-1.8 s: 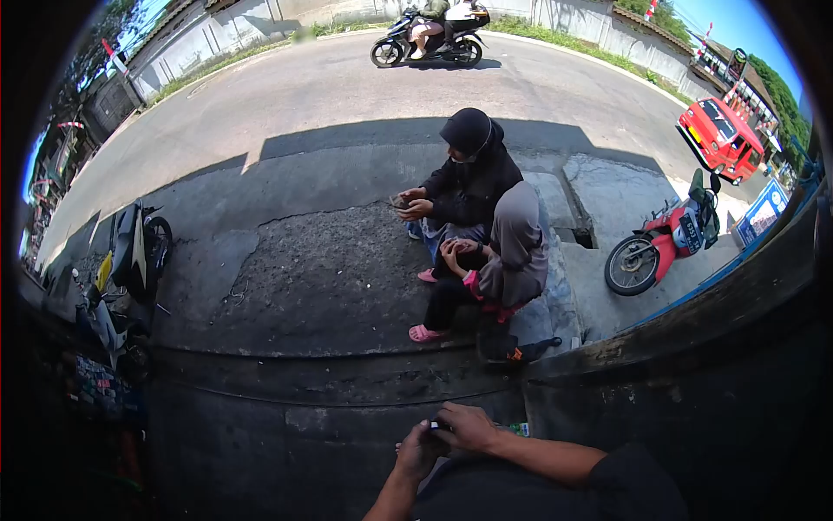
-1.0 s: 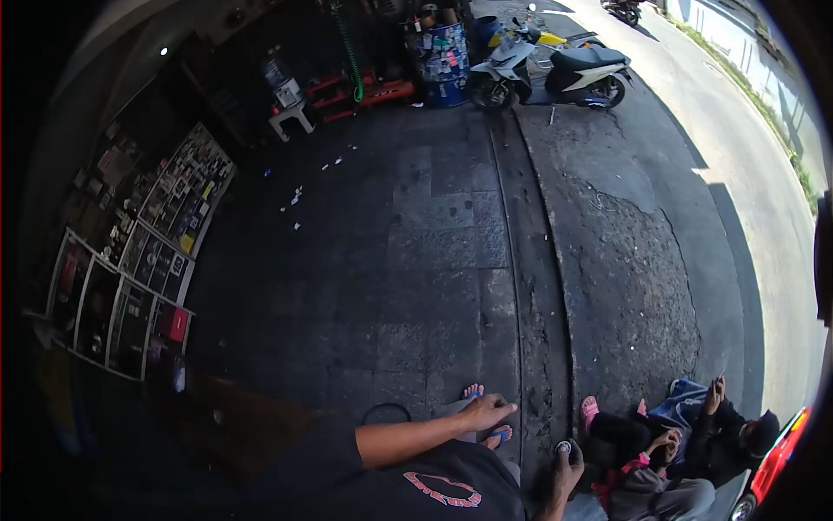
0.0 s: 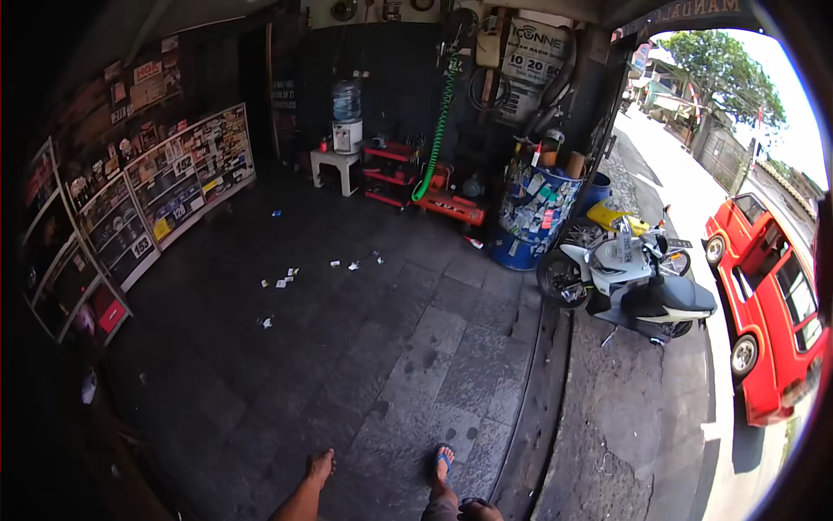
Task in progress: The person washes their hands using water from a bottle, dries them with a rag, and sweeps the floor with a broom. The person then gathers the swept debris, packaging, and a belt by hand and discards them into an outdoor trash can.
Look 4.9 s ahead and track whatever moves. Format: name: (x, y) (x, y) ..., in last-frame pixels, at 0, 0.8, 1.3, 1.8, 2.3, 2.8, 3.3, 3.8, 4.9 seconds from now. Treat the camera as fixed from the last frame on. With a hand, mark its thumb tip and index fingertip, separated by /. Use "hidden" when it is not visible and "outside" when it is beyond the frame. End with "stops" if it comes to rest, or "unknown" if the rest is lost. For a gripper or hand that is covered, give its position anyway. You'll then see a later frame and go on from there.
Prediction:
small round metal bearing: (474, 505) (467, 227) (512, 158) (522, 159) (523, 159) (523, 159) (523, 159) hidden hidden
green plastic bottle: hidden hidden (558, 144) (558, 144) (558, 144) (558, 144) (558, 144) (544, 136) (535, 133)
left hand: (332, 447)/(336, 454) (405, 269)/(407, 277) (378, 207)/(381, 212) (420, 185)/(420, 190) (471, 141)/(469, 143) (555, 132)/(558, 125) (547, 126)/(548, 129) (542, 124)/(548, 131) (543, 124)/(542, 123)
right hand: (468, 501)/(464, 500) (463, 216)/(463, 222) (510, 152)/(512, 153) (522, 154)/(525, 152) (560, 140)/(560, 143) (578, 147)/(568, 145) (565, 132)/(569, 133) (560, 129)/(560, 131) (549, 143)/(545, 140)

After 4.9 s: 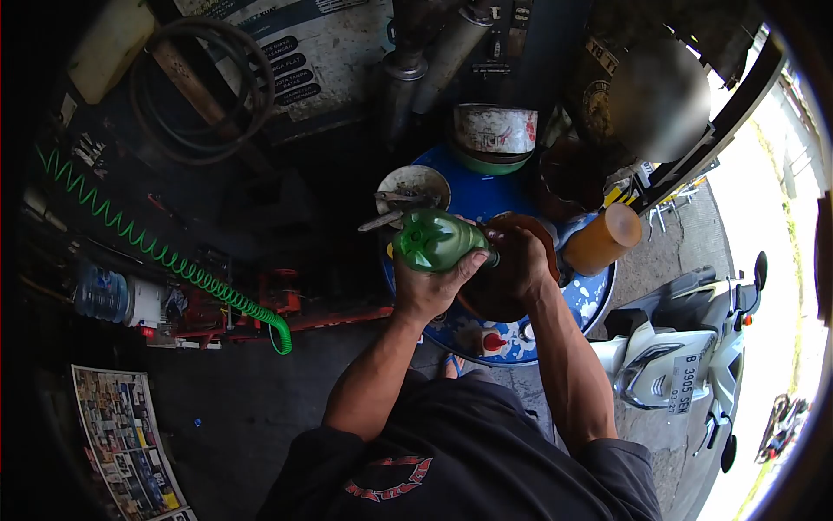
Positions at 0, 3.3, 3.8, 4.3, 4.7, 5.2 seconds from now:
green plastic bottle: (440, 241) hidden hidden (575, 222) (600, 230) (605, 250)

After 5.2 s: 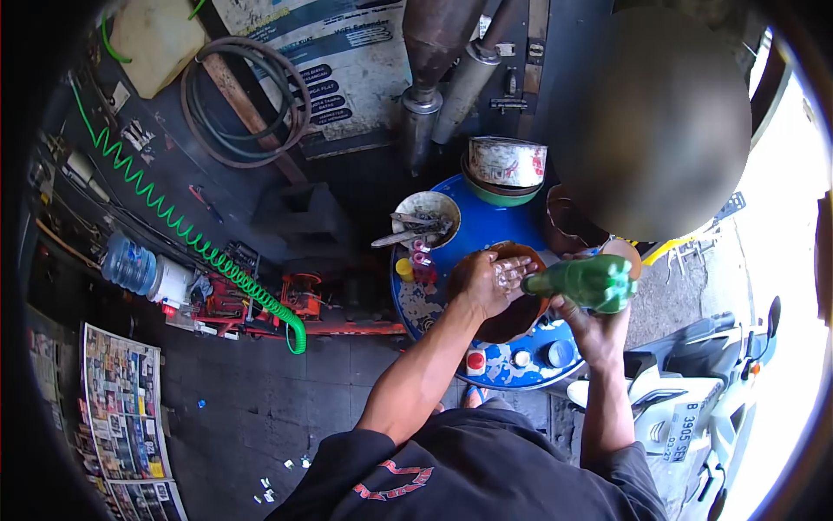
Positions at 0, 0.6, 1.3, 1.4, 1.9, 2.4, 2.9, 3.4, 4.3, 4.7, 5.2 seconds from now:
green plastic bottle: (586, 281) (592, 282) (572, 262) (547, 240) (467, 230) (458, 240) stops
orange plastic basin: (504, 297) (504, 297) (504, 297) (504, 297) (504, 297) (504, 297) (504, 297) (495, 295) (523, 289) (599, 338) (614, 345)
stained white and red container: (506, 162) (506, 162) (506, 162) (506, 162) (506, 162) (506, 162) (506, 162) (506, 162) (506, 162) (528, 163) (599, 178)
left hand: (496, 249)/(527, 252) (493, 247)/(510, 252) (504, 228)/(506, 251) (494, 198)/(492, 215) (481, 188)/(458, 183) (377, 178)/(430, 184) (251, 323)/(289, 292) (253, 416)/(270, 413) (400, 191)/(395, 183) (524, 181)/(534, 139) (620, 173)/(589, 152)
right hand: (555, 298)/(579, 259) (571, 295)/(594, 261) (582, 259)/(559, 247) (565, 254)/(544, 250) (557, 255)/(543, 268) (524, 233)/(506, 225) (307, 266)/(320, 252) (537, 249)/(548, 244) (575, 268)/(582, 262) (663, 343)/(662, 347) (678, 355)/(677, 361)

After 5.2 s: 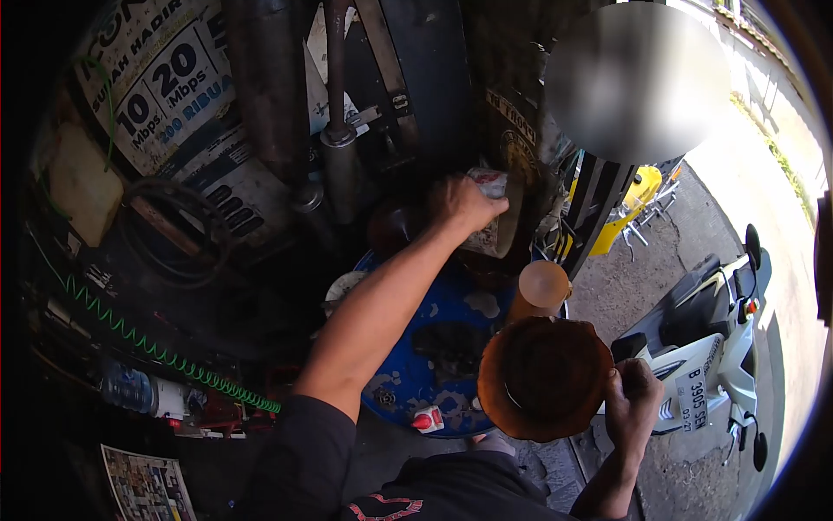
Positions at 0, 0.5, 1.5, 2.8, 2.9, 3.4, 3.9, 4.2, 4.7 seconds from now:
orange plastic basin: (545, 378) (482, 255) (379, 237) hidden hidden hidden hidden hidden (388, 230)
stained white and red container: (489, 211) (485, 233) (474, 280) stops
dirty gray and black rag: (197, 400) (197, 400) (197, 400) (197, 400) (197, 400) (205, 399) (157, 471) outside outside
left hand: (505, 199)/(470, 190) (346, 201)/(331, 209) outside outside outside outside outside outside outside
right hand: (617, 371)/(619, 376) (559, 194)/(568, 199) (405, 232)/(408, 227) (274, 441)/(277, 439) (241, 430)/(244, 428) (193, 399)/(194, 395) (155, 477)/(158, 476) outside outside

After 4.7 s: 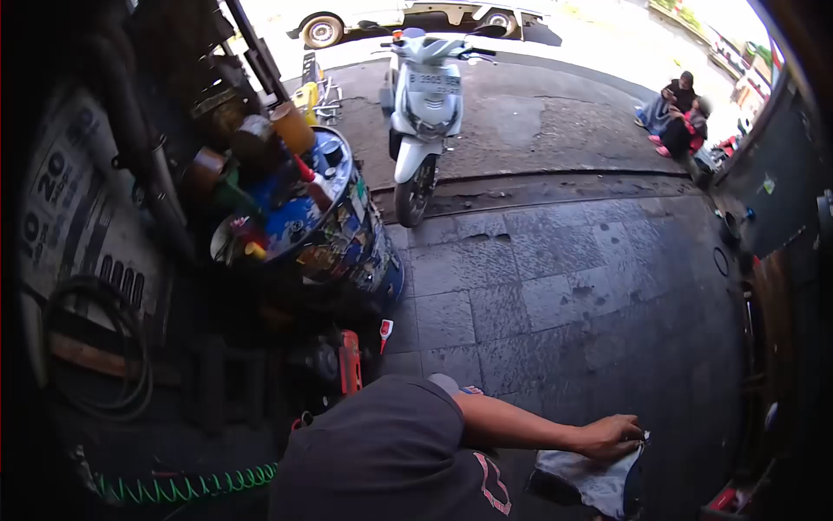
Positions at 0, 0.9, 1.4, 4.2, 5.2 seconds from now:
dirty gray and black rag: (588, 479) (586, 497) (600, 520) outside outside
left hand: (633, 440)/(636, 436) (675, 448)/(688, 433) outside (627, 498)/(620, 506) outside
right hand: (629, 498)/(637, 494) (631, 480)/(647, 478) outside outside outside

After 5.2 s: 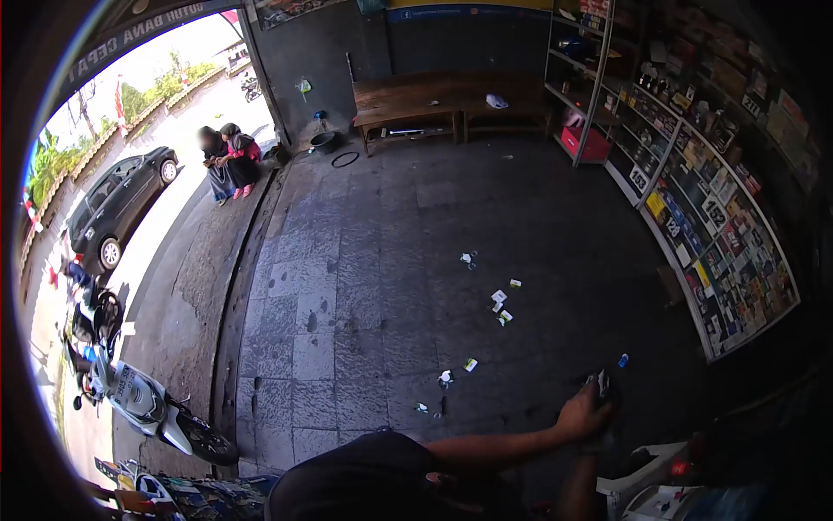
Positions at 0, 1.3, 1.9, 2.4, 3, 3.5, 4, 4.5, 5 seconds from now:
dirty gray and black rag: (603, 397) (686, 448) (777, 326) (770, 338) (761, 364) (757, 390) (773, 390) (792, 359) (795, 347)
left hand: (613, 398)/(597, 382) (687, 307)/(684, 310) (698, 260)/(698, 265) (694, 269)/(693, 275) (700, 263)/(696, 269) (722, 284)/(719, 289) (769, 357)/(763, 362) (790, 359)/(788, 365) (792, 350)/(791, 355)
right hand: (596, 380)/(608, 372) (693, 439)/(687, 439) (784, 324)/(781, 327) (776, 333)/(772, 336) (769, 363)/(765, 370) (762, 390)/(757, 397) (778, 391)/(774, 393) (799, 355)/(797, 359) (802, 339)/(801, 345)

